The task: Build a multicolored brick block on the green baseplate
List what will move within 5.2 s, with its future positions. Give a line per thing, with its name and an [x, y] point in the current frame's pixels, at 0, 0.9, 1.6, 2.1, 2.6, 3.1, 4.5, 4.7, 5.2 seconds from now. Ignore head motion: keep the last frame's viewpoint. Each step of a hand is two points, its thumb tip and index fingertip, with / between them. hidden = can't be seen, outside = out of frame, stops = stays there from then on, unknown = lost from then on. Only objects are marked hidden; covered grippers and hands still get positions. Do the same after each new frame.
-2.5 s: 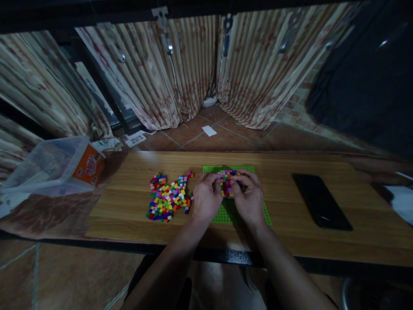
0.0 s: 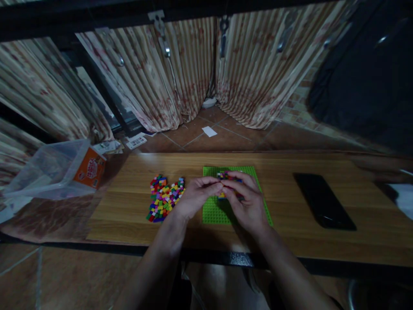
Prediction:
small pink-red brick: [221, 183] [223, 183] [230, 183] [226, 184] hidden hidden hidden hidden hidden
small yellow brick: hidden hidden hidden hidden hidden hidden [205, 183] [212, 183] [219, 183]
left hand: [225, 186]/[226, 187] [220, 186]/[225, 188] [221, 185]/[225, 187] [221, 185]/[226, 183] [222, 189]/[227, 186] [209, 184]/[213, 178] [205, 187]/[209, 184] [212, 187]/[214, 182] [218, 186]/[220, 182]
right hand: [225, 189]/[220, 183] [228, 184]/[224, 182] [233, 183]/[231, 179] [230, 184]/[229, 177] [230, 184]/[228, 178] [233, 183]/[232, 177] [240, 179]/[236, 177] [243, 179]/[238, 176] [224, 188]/[219, 181]

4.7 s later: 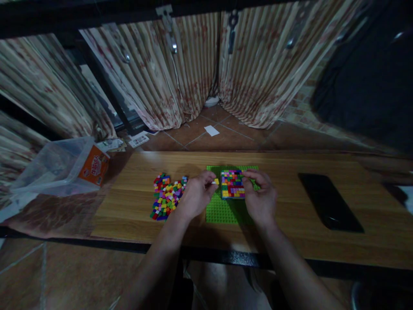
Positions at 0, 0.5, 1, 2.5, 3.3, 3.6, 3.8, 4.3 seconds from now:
small yellow brick: [216, 182] [223, 182] [229, 183] [245, 175] [246, 174] [248, 175] [245, 177] [243, 178]
left hand: [216, 186]/[218, 181] [222, 185]/[224, 181] [230, 187]/[229, 189] [223, 184]/[224, 171] [227, 180]/[223, 174] [227, 180]/[224, 174] [227, 180]/[223, 174] [210, 183]/[211, 183]
right hand: [247, 178]/[242, 176] [228, 187]/[223, 180] [232, 186]/[226, 181] [247, 178]/[243, 175] [248, 178]/[245, 172] [249, 179]/[246, 171] [247, 181]/[243, 175] [244, 181]/[242, 178]

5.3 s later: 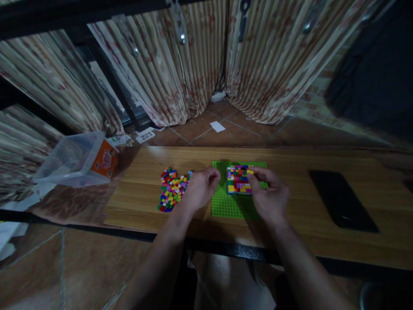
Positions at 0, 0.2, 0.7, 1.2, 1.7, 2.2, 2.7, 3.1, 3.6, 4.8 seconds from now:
small yellow brick: [250, 171] [250, 172] [252, 171] [252, 172] [256, 170] [257, 171] [262, 174] [260, 177] [254, 181] [254, 180]
left hand: [218, 178]/[222, 181] [225, 178]/[230, 179] [231, 178]/[230, 178] [231, 179]/[230, 178] [230, 178]/[233, 180] [231, 176]/[230, 177] stops
right hand: [250, 174]/[248, 171] [251, 174]/[249, 171] [251, 175]/[249, 171] [253, 174]/[250, 171] [256, 173]/[254, 169] [257, 173]/[255, 170] [260, 176]/[258, 173] [260, 179]/[257, 177] [252, 181]/[251, 178] [252, 180]/[258, 180]

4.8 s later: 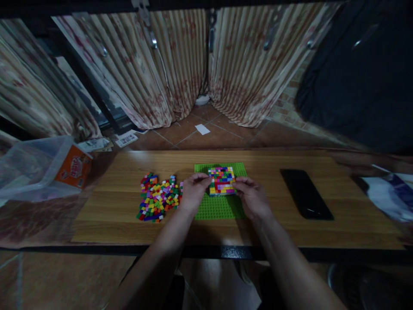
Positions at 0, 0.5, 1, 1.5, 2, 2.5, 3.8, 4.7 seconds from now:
left hand: [213, 179]/[211, 180] [209, 174]/[210, 174] [200, 178]/[204, 174] [174, 202]/[180, 197] [185, 190]/[190, 191] [221, 186]/[228, 180] [228, 183]/[236, 172] [227, 184]/[236, 170]
right hand: [231, 183]/[237, 182] [238, 180]/[239, 179] [240, 180]/[242, 177] [242, 177]/[245, 175] [243, 175]/[245, 174] [242, 174]/[243, 173] [241, 174]/[241, 173] [234, 180]/[233, 173]

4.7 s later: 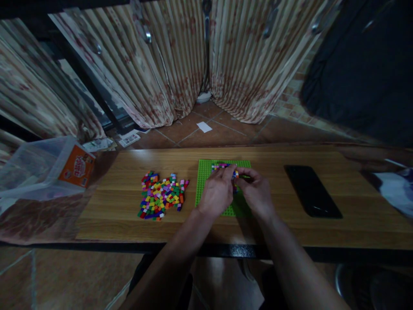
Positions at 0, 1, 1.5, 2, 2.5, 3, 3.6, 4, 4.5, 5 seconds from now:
small orange brick: [181, 198] [181, 198] [181, 198] [181, 198] [182, 200] [183, 201] [202, 181] [210, 178] [214, 174] [228, 178]
left hand: [228, 181]/[237, 167] [228, 180]/[236, 166] [218, 174]/[222, 161] [186, 166]/[187, 159] [170, 166]/[169, 158] [173, 173]/[176, 167] [200, 182]/[203, 179] [210, 180]/[212, 179] [212, 180]/[216, 181] [210, 182]/[219, 178]
right hand: [235, 177]/[234, 170] [235, 177]/[234, 173] [243, 173]/[241, 171] [242, 173]/[238, 171] [187, 208]/[182, 205] [183, 204]/[180, 203] [205, 178]/[201, 179] [213, 177]/[209, 173] [219, 177]/[213, 174] [231, 176]/[226, 176]

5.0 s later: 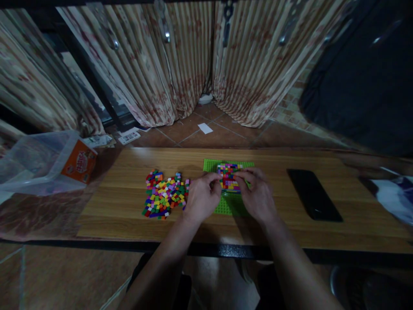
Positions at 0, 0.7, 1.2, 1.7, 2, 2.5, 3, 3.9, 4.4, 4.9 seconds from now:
small orange brick: [234, 179] [232, 182] [232, 182] [232, 182] [232, 181] [236, 176] [227, 175] [234, 180] stops
left hand: [216, 182]/[225, 179] [225, 185]/[232, 181] [225, 187]/[232, 182] [225, 186]/[232, 182] [225, 186]/[231, 181] [221, 180]/[226, 173] [225, 178]/[228, 170] [220, 178]/[224, 173] [221, 178]/[224, 172] [216, 176]/[218, 170]

